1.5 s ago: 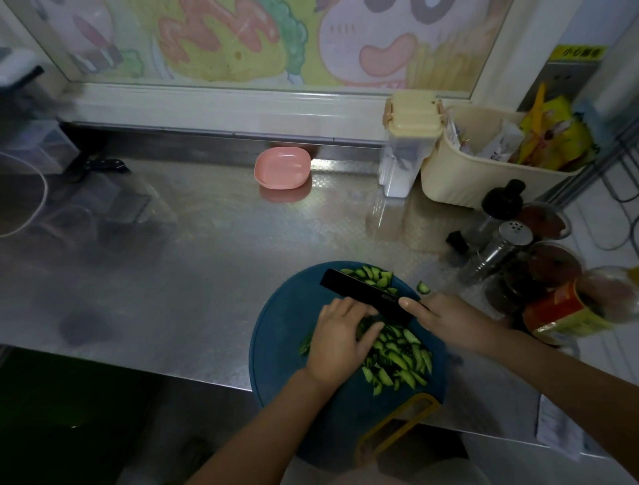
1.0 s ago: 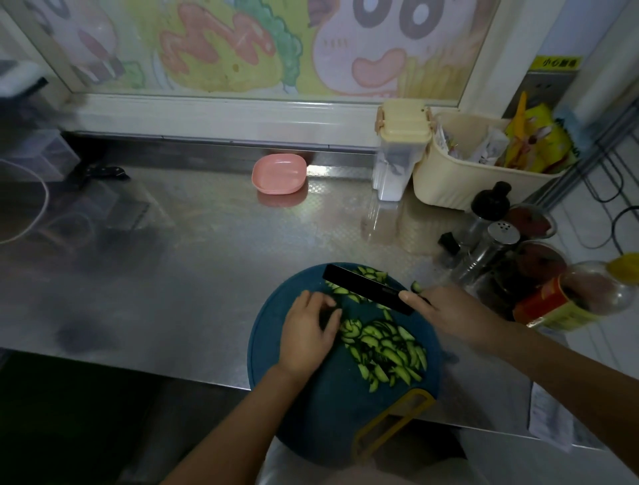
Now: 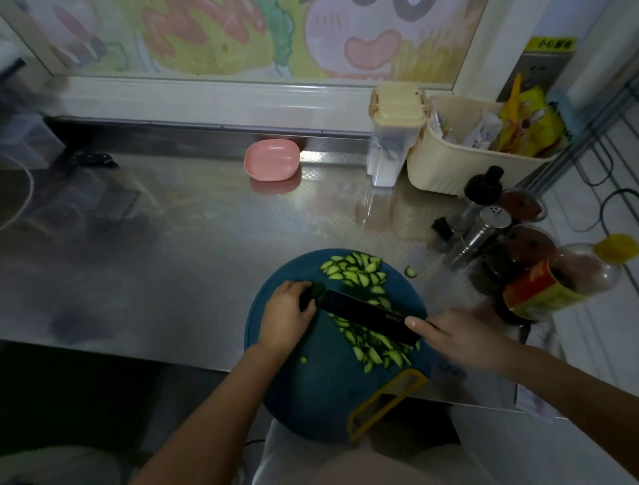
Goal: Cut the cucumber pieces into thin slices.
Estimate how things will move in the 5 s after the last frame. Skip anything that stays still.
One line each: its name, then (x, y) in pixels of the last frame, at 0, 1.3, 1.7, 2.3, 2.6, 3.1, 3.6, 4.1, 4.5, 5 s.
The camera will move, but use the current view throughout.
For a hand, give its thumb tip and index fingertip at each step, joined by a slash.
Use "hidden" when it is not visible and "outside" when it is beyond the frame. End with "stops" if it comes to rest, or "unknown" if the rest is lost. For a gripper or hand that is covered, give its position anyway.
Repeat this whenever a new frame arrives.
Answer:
black kitchen knife: (381, 321) (318, 320) (316, 317) (317, 314) (315, 314) (309, 315) stops
dark green cucumber piece: (312, 294) (293, 322) (297, 319) (296, 320) stops
left hand: (312, 299)/(309, 281) (296, 325)/(303, 310) (302, 317)/(300, 314) stops
right hand: (406, 322)/(439, 345) (332, 332)/(352, 371) (330, 332)/(348, 372) (335, 327)/(348, 370) (333, 324)/(346, 368) (324, 324)/(339, 366) (329, 325)/(338, 368) (322, 327)/(334, 367) stops

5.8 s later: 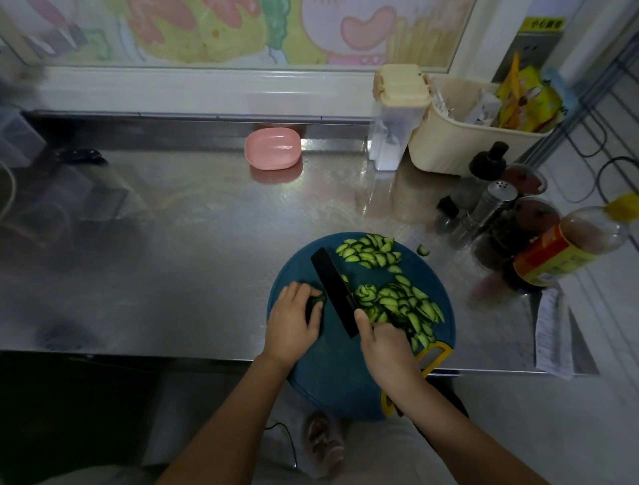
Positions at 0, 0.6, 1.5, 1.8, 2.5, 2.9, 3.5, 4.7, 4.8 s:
right hand: (358, 309)/(366, 353) (351, 308)/(363, 353) (363, 308)/(377, 353) (363, 308)/(372, 353) (362, 311)/(373, 356) (361, 313)/(371, 359) (350, 308)/(359, 352) (347, 309)/(348, 353) (344, 307)/(345, 348)

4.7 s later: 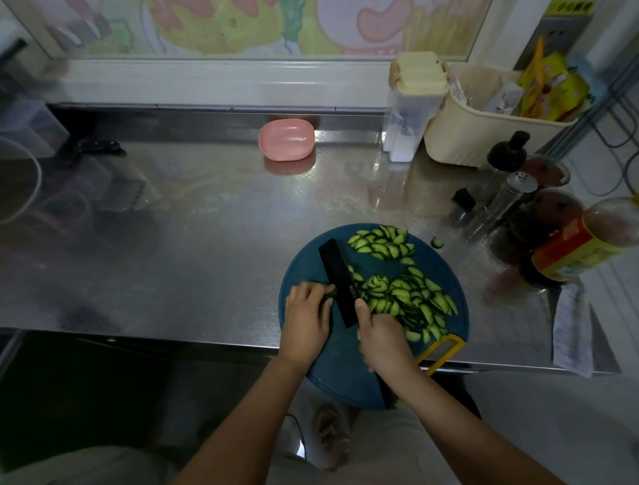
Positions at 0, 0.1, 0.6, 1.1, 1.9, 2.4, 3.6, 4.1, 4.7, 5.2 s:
black kitchen knife: (343, 290) (341, 288) (349, 291) (339, 288) (342, 288) (345, 290) (338, 287) (329, 289) (347, 291) (352, 292)
right hand: (358, 298)/(359, 342) (356, 297)/(356, 337) (364, 301)/(367, 346) (353, 296)/(354, 337) (358, 298)/(359, 342) (361, 299)/(363, 343) (355, 295)/(358, 341) (346, 297)/(350, 339) (363, 299)/(367, 342) (368, 304)/(375, 348)

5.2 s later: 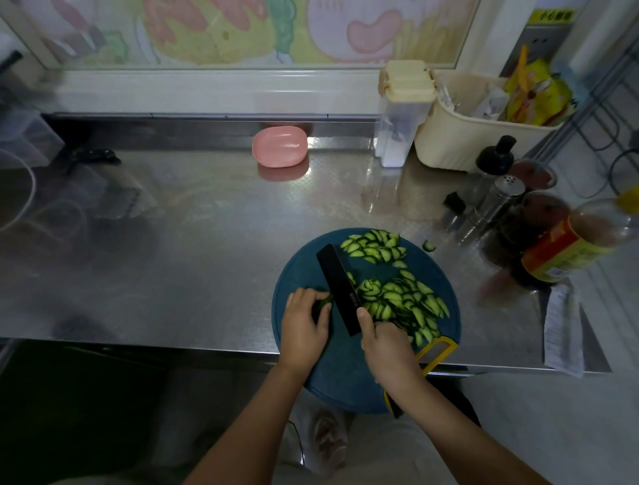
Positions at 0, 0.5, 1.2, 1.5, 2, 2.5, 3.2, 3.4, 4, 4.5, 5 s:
black kitchen knife: (343, 296) (340, 298) (342, 298) (340, 299) (338, 300) (337, 297) (339, 293) (334, 296) (327, 294) (329, 297) (322, 294)
dark green cucumber piece: (321, 305) (319, 307) (318, 307) (318, 307) (315, 309) (315, 310) (316, 307) (314, 310) (311, 313) stops
left hand: (326, 304)/(326, 300) (325, 306)/(327, 300) (322, 306)/(325, 300) (321, 307)/(324, 302) (320, 308)/(323, 298) (321, 308)/(324, 301) (322, 307)/(320, 306) stops
right hand: (360, 307)/(367, 352) (355, 308)/(364, 351) (359, 307)/(366, 352) (358, 307)/(364, 353) (354, 310)/(363, 353) (354, 306)/(358, 351) (357, 303)/(360, 349) (353, 304)/(354, 347) (342, 304)/(352, 342) (346, 304)/(354, 350) (337, 305)/(351, 343)

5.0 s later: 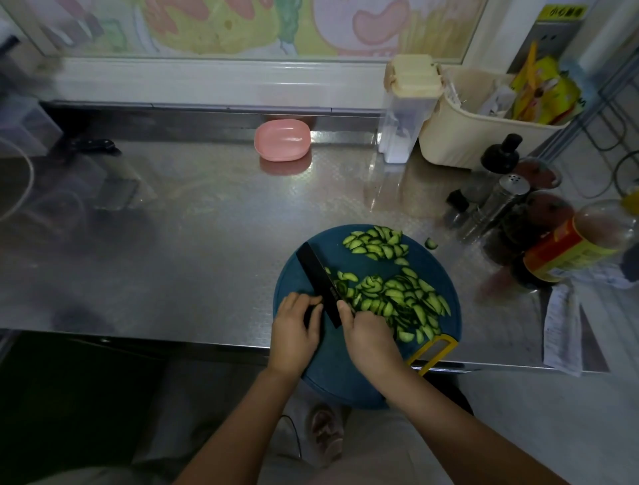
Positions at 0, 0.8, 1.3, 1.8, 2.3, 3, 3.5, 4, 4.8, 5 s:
left hand: (317, 306)/(318, 302) (313, 311)/(314, 305) (313, 311)/(314, 306) (312, 311)/(313, 305) (313, 311)/(312, 308) (311, 311)/(312, 307) (311, 310)/(309, 313) (310, 310)/(311, 308) (310, 310)/(308, 314) (310, 309)/(309, 315)
right hand: (340, 301)/(353, 340) (349, 309)/(357, 352) (347, 306)/(355, 352) (343, 304)/(353, 348) (351, 308)/(361, 353) (342, 304)/(351, 349) (344, 304)/(350, 347) (338, 304)/(346, 346) (338, 306)/(347, 348) (334, 308)/(347, 348)

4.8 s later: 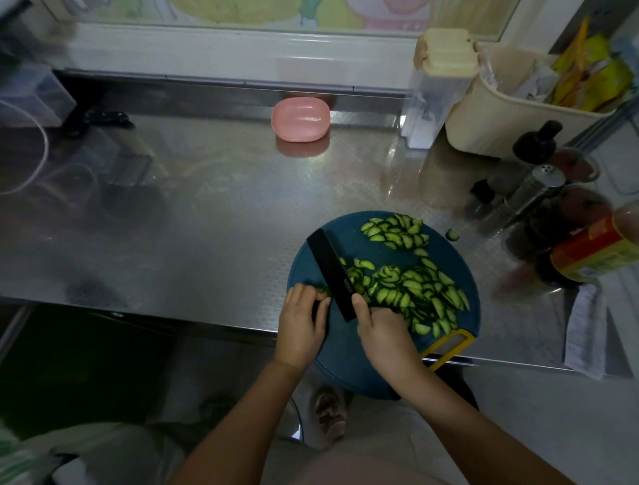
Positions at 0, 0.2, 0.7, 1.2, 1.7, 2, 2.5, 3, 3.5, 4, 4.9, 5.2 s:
left hand: (325, 297)/(323, 301) (325, 297)/(323, 302) (326, 299)/(325, 299) (333, 295)/(333, 293) (333, 296)/(331, 294) (332, 295)/(332, 292) (331, 295)/(330, 298) (330, 295)/(330, 297) (332, 294)/(329, 301) (332, 297)/(328, 303) (331, 301)/(330, 293) (330, 302)/(328, 299)
right hand: (355, 295)/(363, 338) (351, 297)/(362, 338) (347, 291)/(357, 331) (357, 291)/(367, 333) (360, 292)/(368, 333) (354, 292)/(367, 330) (361, 295)/(372, 337) (350, 293)/(358, 328) (362, 294)/(372, 336) (360, 298)/(372, 338) (362, 302)/(376, 337) (362, 303)/(379, 339)

